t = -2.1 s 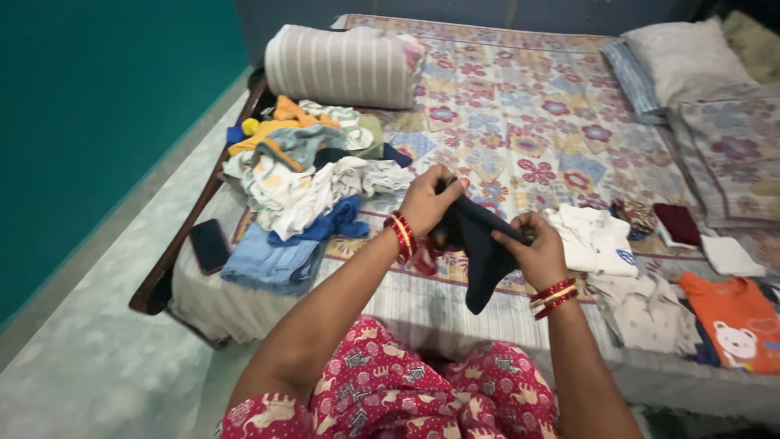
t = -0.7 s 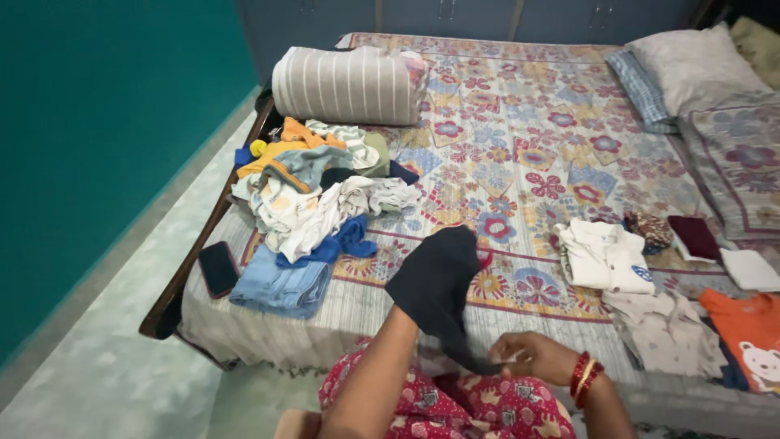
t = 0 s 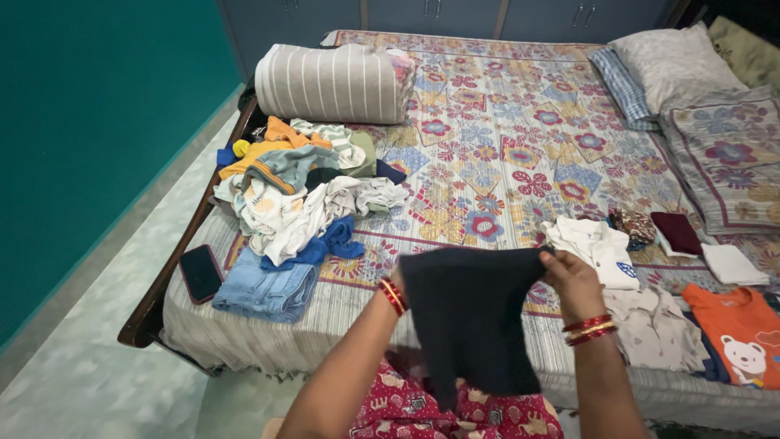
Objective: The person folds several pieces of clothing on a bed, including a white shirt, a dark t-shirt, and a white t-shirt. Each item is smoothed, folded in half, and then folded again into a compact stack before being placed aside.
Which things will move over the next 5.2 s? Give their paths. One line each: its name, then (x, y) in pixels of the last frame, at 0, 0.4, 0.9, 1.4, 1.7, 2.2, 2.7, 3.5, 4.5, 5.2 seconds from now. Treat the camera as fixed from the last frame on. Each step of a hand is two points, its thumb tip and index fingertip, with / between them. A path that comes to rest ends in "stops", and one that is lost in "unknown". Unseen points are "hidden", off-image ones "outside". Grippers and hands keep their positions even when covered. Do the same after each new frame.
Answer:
dark tank top with red trim: (469, 312) (478, 280) (481, 280) (482, 281) (473, 223) (453, 269) (449, 281) (446, 277) (447, 283) (447, 284)
left hand: (433, 245)/(456, 261) (439, 247)/(442, 238) (438, 243)/(439, 226) (433, 233)/(429, 229) (438, 189)/(433, 185) (413, 287)/(413, 281) (415, 282)/(417, 282) (423, 246)/(422, 244) (442, 247)/(436, 241) (430, 244)/(434, 241)
right hand: (547, 257)/(545, 259) (563, 252)/(579, 244) (553, 271)/(549, 247) (560, 259)/(563, 255) (539, 214)/(541, 208) (495, 317)/(496, 308) (485, 304)/(488, 295) (451, 287)/(473, 268) stops

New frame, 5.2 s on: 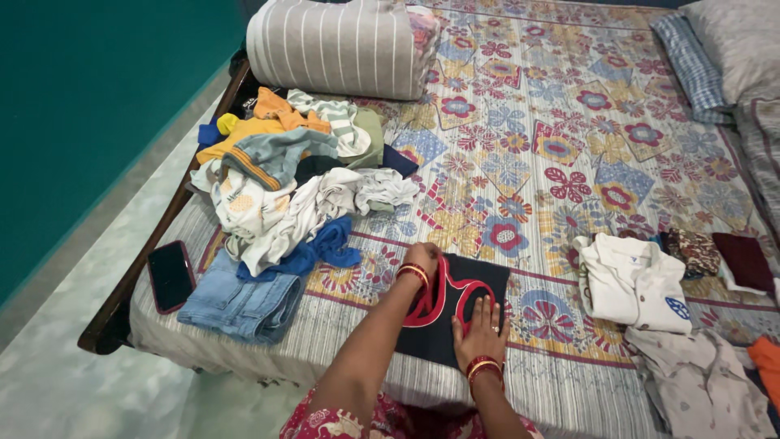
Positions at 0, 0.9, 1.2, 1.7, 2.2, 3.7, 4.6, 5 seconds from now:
dark tank top with red trim: (451, 307) (452, 305) (452, 305) (449, 312) (447, 305) (435, 316) stops
left hand: (435, 257)/(439, 254) (449, 304)/(430, 269) (444, 335)/(433, 298) (404, 351)/(409, 343) (392, 328)/(402, 323) (428, 305)/(428, 281) (400, 321)/(378, 287) (439, 385)/(432, 338)
right hand: (456, 317)/(483, 297) (455, 318)/(486, 296) (454, 318)/(482, 295) (452, 370)/(457, 348) (484, 365)/(482, 354) (444, 307)/(447, 287) (494, 318)/(518, 311) (463, 315)/(491, 312)

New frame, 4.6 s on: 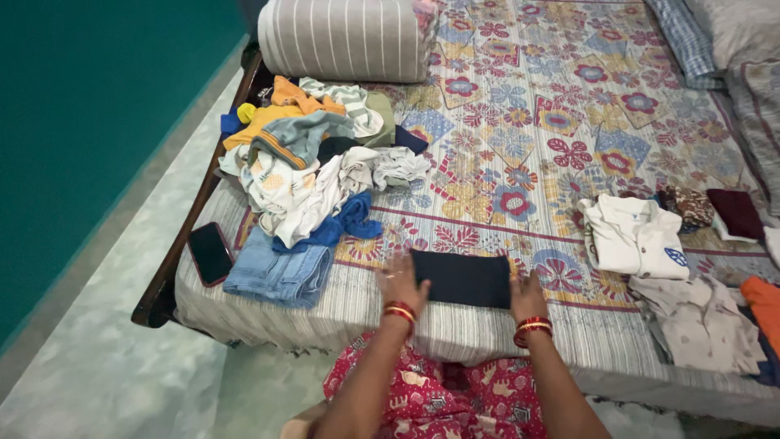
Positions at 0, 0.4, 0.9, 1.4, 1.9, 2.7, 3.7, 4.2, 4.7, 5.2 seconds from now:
dark tank top with red trim: (459, 279) (455, 277) (427, 270) (428, 271) (429, 271) (427, 273) (452, 283) stops
left hand: (428, 281)/(406, 252) (469, 334)/(459, 295) (473, 341)/(448, 298) (473, 346)/(454, 302) (432, 276)/(435, 263) (394, 269)/(386, 250) (396, 271)/(390, 252) (454, 284)/(462, 269) (443, 286)/(429, 259) (437, 283)/(425, 260)
right hand: (514, 275)/(534, 268) (484, 276)/(509, 272) (433, 261)/(444, 257) (441, 241)/(441, 244) (449, 262)/(448, 256) (455, 263)/(462, 260) (455, 307)/(453, 279) (465, 290)/(468, 270) (466, 279)/(484, 262) (485, 280)/(487, 283)

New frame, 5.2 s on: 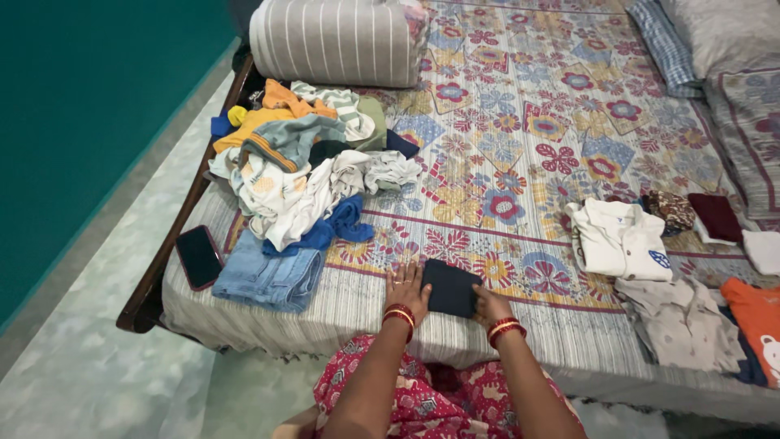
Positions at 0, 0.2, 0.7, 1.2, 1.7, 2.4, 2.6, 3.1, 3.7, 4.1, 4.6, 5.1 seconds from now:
dark tank top with red trim: (450, 289) (451, 291) (541, 258) (759, 264) (753, 203) (710, 218) stops
white t-shirt with pink print: (339, 174) (339, 174) (339, 174) (339, 174) (339, 174) (339, 174) (339, 174) (339, 174) (340, 168) (375, 170) (459, 212) (486, 257)
left hand: (429, 285)/(418, 263) (429, 289)/(419, 265) (462, 284)/(448, 262) (555, 315)/(550, 279) (526, 326)/(533, 291) (545, 320)/(537, 293) (511, 309)/(503, 294) (331, 220)/(331, 214) (356, 180)/(348, 175) (400, 149)/(401, 136) (459, 142)/(470, 118) (406, 153)/(401, 136)
right hand: (477, 283)/(479, 286) (462, 279)/(471, 286) (560, 278)/(548, 253) (775, 267)/(775, 276) outside/(767, 220) (528, 247)/(537, 238) (494, 263)/(505, 252) (459, 289)/(476, 268) (455, 292)/(473, 271) (455, 291)/(471, 270) (461, 269)/(486, 248) (564, 236)/(556, 231)

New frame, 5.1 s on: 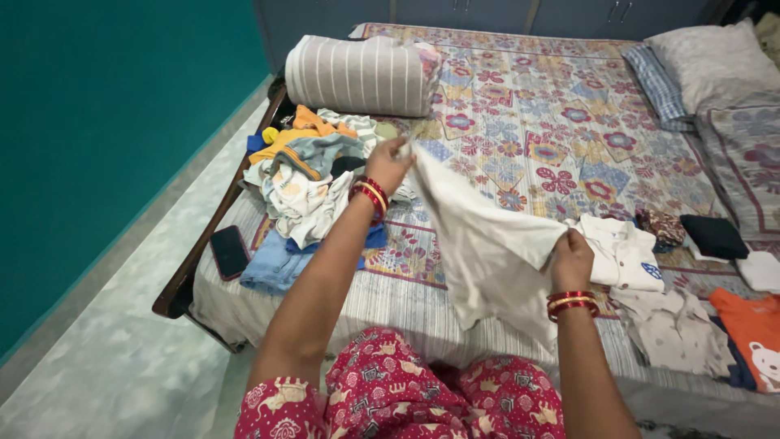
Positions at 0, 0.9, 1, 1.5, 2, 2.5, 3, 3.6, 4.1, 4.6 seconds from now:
white t-shirt with pink print: (487, 250) (512, 262) (493, 256) (476, 248) (495, 267) (497, 272) (498, 165) (474, 246) (470, 267) (472, 264)
left hand: (415, 152)/(412, 138) (476, 218)/(476, 209) (484, 191)/(479, 184) (487, 170)/(484, 160) (426, 251)/(433, 221) (378, 212)/(377, 207) (412, 113)/(404, 108) (400, 264)/(396, 261) (389, 307)/(390, 304) (445, 274)/(451, 268)
right hand: (562, 234)/(556, 231) (589, 250)/(601, 238) (576, 257)/(581, 246) (535, 274)/(529, 276) (606, 252)/(618, 252) (628, 245)/(635, 247) (630, 161)/(636, 155) (564, 300)/(566, 296) (564, 351)/(567, 347) (558, 290)/(564, 309)

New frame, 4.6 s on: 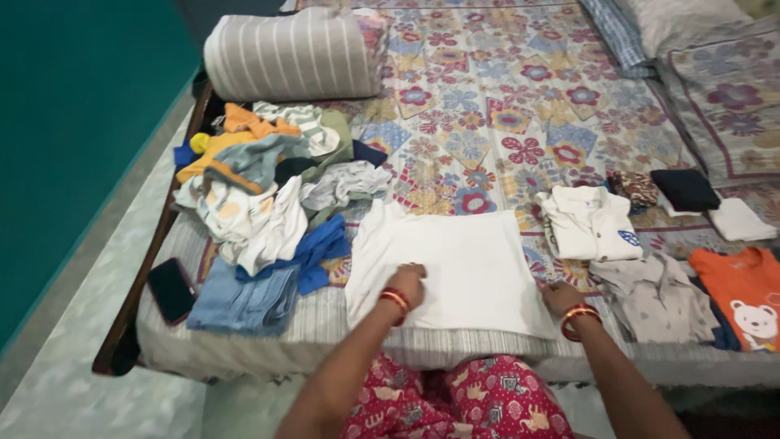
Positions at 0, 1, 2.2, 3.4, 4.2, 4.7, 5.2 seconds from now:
left hand: (418, 284)/(424, 275) (478, 297)/(461, 264) (504, 327)/(481, 275) (505, 322)/(483, 271) (395, 244)/(377, 222) (426, 278)/(413, 249) (364, 282)/(363, 267)
right hand: (536, 282)/(544, 300) (541, 274)/(549, 275) (539, 283)/(545, 277) (479, 242)/(496, 222) (477, 253)/(490, 234) (479, 257)/(493, 237) (491, 280)/(515, 258)

